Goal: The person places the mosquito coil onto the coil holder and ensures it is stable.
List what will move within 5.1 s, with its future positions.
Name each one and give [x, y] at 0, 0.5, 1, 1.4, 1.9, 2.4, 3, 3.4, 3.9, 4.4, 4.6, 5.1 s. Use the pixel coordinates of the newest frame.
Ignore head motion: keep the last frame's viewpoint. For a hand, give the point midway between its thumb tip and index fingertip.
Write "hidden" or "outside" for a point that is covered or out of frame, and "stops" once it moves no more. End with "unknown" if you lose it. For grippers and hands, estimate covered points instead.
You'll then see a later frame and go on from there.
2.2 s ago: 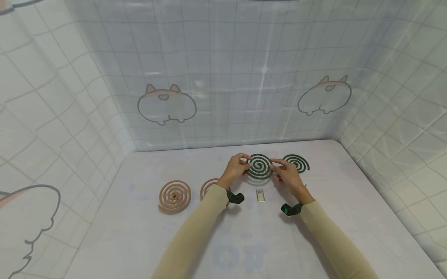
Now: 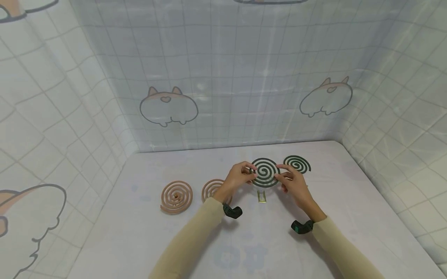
green spiral mosquito coil: [265, 172] [265, 177] [264, 182] [264, 186] [264, 189] stops
left hand: [252, 174] [252, 179] [251, 184] [251, 187] [251, 191] [251, 193] stops
right hand: [271, 171] [271, 175] [271, 181] [271, 184] [270, 187] [269, 188] [268, 190] stops

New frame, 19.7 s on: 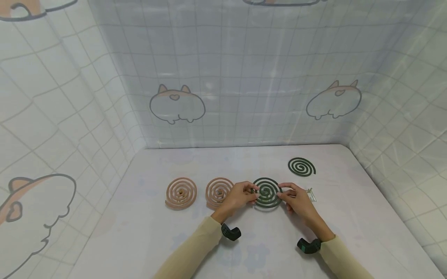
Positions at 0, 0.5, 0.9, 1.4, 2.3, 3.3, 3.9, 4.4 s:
right hand: [274, 192] [272, 191] [272, 191] [272, 192] [272, 192] [277, 187] [282, 181] [288, 175]

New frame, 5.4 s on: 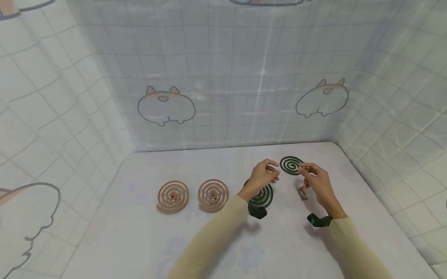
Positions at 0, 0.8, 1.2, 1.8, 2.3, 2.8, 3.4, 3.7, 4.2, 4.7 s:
left hand: [275, 169] [283, 166] [282, 165] [279, 166] [281, 167] [281, 167] [283, 167] [283, 166] [284, 169] [287, 173]
right hand: [295, 167] [303, 165] [303, 164] [301, 165] [300, 166] [299, 165] [302, 164] [302, 164] [303, 166] [305, 170]

